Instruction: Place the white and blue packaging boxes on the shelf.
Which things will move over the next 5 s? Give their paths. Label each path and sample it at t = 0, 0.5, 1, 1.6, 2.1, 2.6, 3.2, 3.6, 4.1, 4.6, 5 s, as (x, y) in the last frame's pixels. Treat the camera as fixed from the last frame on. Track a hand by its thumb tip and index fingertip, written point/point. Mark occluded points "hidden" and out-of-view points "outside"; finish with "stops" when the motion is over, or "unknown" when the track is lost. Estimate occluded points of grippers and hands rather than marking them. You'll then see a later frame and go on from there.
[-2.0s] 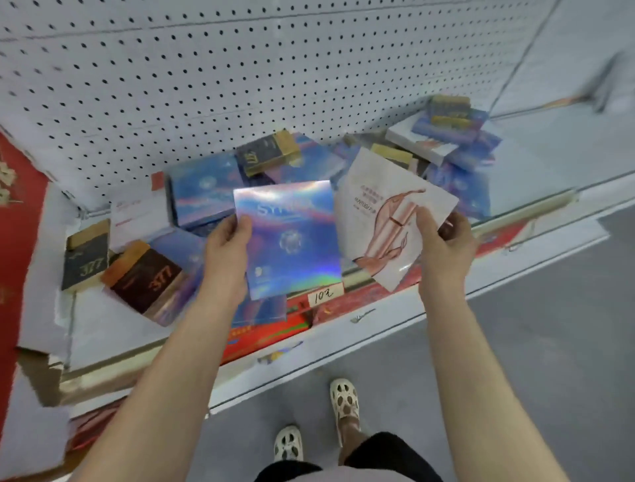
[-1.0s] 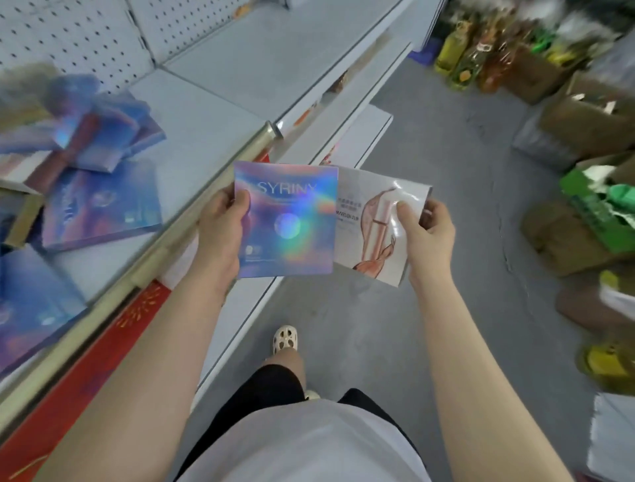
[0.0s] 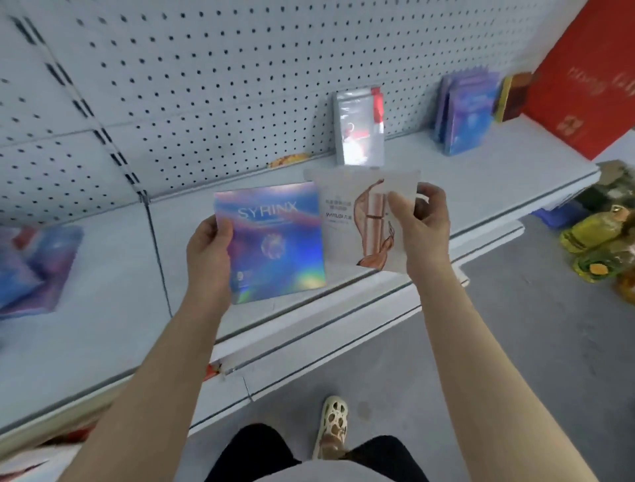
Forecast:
white box with pink cosmetic illustration: (365, 219) (255, 159) (244, 154) (249, 161) (249, 161) (249, 161) (249, 161) (249, 161) (249, 161) hidden hidden
blue holographic SYRINX box: (272, 241) (217, 203) (223, 186) (375, 164) (497, 122) (498, 106) (508, 97) (511, 103) hidden hidden hidden
left hand: (227, 218)/(235, 222) (172, 203)/(182, 202) (183, 189)/(189, 187) (329, 166)/(333, 164) (457, 152)/(444, 146) (452, 127)/(444, 123) (448, 130)/(442, 122) (426, 167)/(422, 160) (286, 429)/(279, 419) outside outside
right hand: (393, 194)/(407, 190) (274, 130)/(282, 124) (269, 125)/(281, 117) (372, 147)/(370, 142) (494, 111)/(497, 102) (490, 105)/(492, 86) (503, 92)/(504, 79) (455, 153)/(445, 151) (316, 324)/(301, 321) outside outside

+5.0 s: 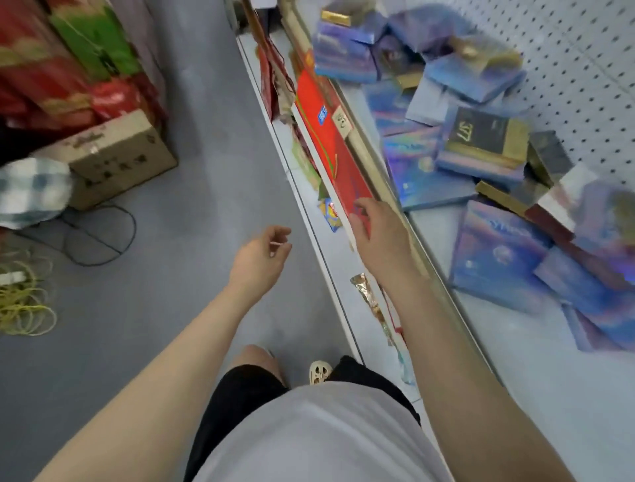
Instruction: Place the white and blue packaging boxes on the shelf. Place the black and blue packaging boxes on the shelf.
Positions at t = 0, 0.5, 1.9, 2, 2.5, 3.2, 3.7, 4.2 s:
black and gold 377 box: (345, 12) (345, 12) (354, 7) (353, 5) outside outside outside (335, 78)
blue holographic SYRINX box: (429, 28) (429, 28) outside outside outside outside (395, 31) (315, 141)
left hand: (286, 244)/(289, 233) (272, 59)/(277, 51) outside outside outside outside outside (333, 54)/(336, 61)
right hand: (355, 216)/(356, 204) (351, 56)/(362, 45) outside outside outside outside (412, 16)/(412, 18) (321, 140)/(323, 155)

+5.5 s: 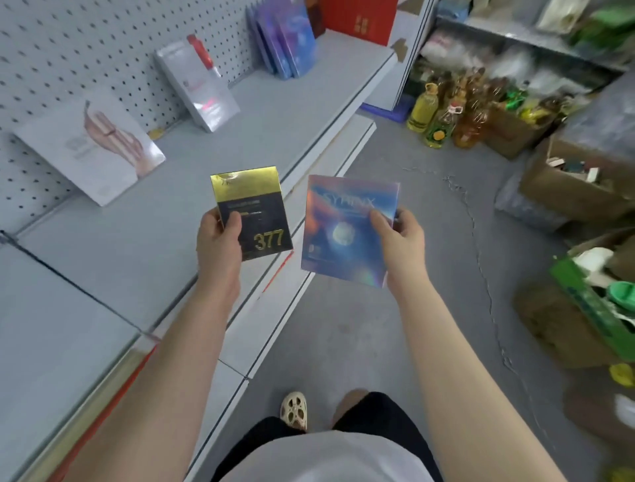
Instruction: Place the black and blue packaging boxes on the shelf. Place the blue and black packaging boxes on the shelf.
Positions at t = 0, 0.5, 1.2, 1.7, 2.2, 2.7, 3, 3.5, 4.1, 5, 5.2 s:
black and gold 377 box: (252, 214) (309, 86) (293, 33) (307, 23) outside outside outside outside outside hidden hidden
blue holographic SYRINX box: (349, 231) (371, 104) (321, 42) (300, 45) stops
left hand: (233, 213)/(234, 208) (288, 101)/(284, 102) (272, 58)/(268, 60) (285, 59)/(281, 60) (330, 28)/(323, 28) (337, 28)/(320, 21) (333, 30)/(316, 25) (331, 25)/(320, 18) (326, 83)/(320, 75) (273, 401)/(255, 400) outside
right hand: (371, 214)/(378, 226) (385, 87)/(387, 91) (330, 27)/(331, 26) (306, 31)/(303, 15) (332, 8)/(327, 6) (327, 3)/outside (321, 10)/(315, 0) (329, 5)/outside (329, 70)/(321, 70) (222, 307)/(207, 316) (108, 405)/(87, 417)

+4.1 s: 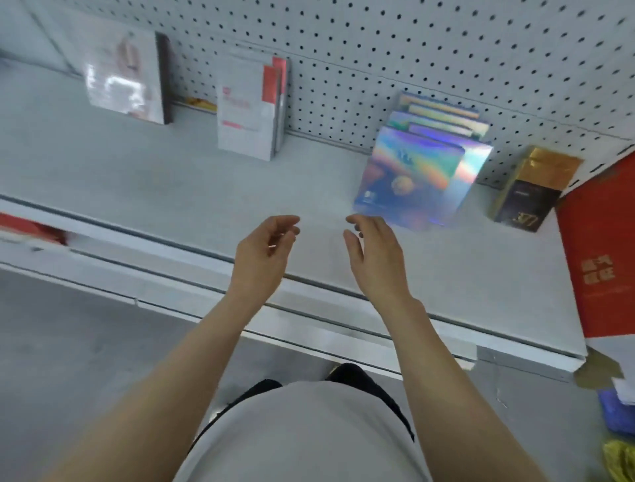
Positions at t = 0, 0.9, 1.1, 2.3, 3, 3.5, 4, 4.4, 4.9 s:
left hand: (289, 235)/(298, 220) outside outside outside outside outside outside outside outside
right hand: (350, 234)/(348, 223) outside outside outside outside outside outside outside outside

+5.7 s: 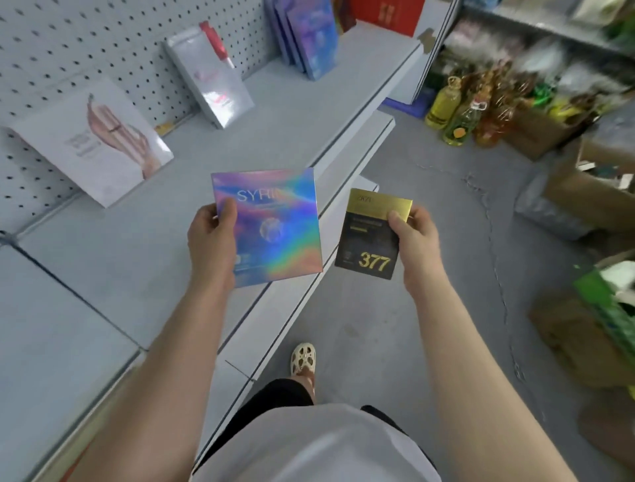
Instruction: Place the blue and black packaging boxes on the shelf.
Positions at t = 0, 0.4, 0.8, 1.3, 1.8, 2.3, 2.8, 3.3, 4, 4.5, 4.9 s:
black and gold 377 box: (373, 234) (412, 150) (417, 70) (379, 26) (346, 18) stops
blue holographic SYRINX box: (269, 227) (328, 131) (352, 66) (346, 37) (350, 32) (354, 41) (334, 35) stops
left hand: (229, 198)/(233, 213) (306, 95)/(307, 108) (335, 36)/(340, 45) (332, 9)/(334, 19) (341, 9)/(343, 21) (347, 17)/(346, 29) (353, 35)/(328, 39) (343, 46)/(325, 44) (368, 126)/(359, 122) (404, 315)/(390, 317) (300, 474)/(285, 480)
right hand: (393, 214)/(395, 209) (433, 121)/(434, 120) (436, 39)/(436, 38) outside outside outside (343, 5)/outside (339, 15)/outside (352, 99)/(337, 97) (348, 245)/(331, 253) (230, 385)/(208, 397)

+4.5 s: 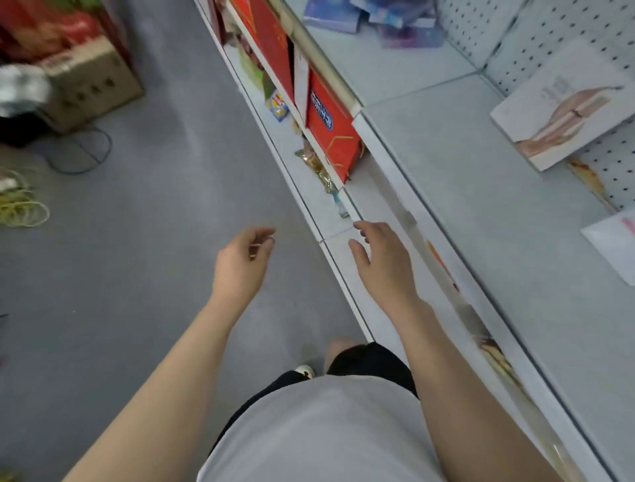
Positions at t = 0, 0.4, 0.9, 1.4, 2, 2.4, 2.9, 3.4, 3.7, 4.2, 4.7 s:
black and gold 377 box: hidden outside outside outside (437, 9) (408, 6) (418, 3) (336, 56) (307, 124) (325, 299) outside
blue holographic SYRINX box: hidden outside outside outside outside outside outside (313, 27) (302, 69) (356, 220) (517, 390)
left hand: (267, 243)/(274, 233) (238, 133)/(242, 127) outside outside outside outside outside outside (297, 5)/(296, 15) (368, 170)/(359, 169) (576, 353)/(567, 356)
right hand: (356, 240)/(357, 225) (305, 119)/(307, 110) outside outside outside outside outside (327, 21)/(335, 32) (297, 101)/(307, 116) (320, 304)/(326, 309) outside

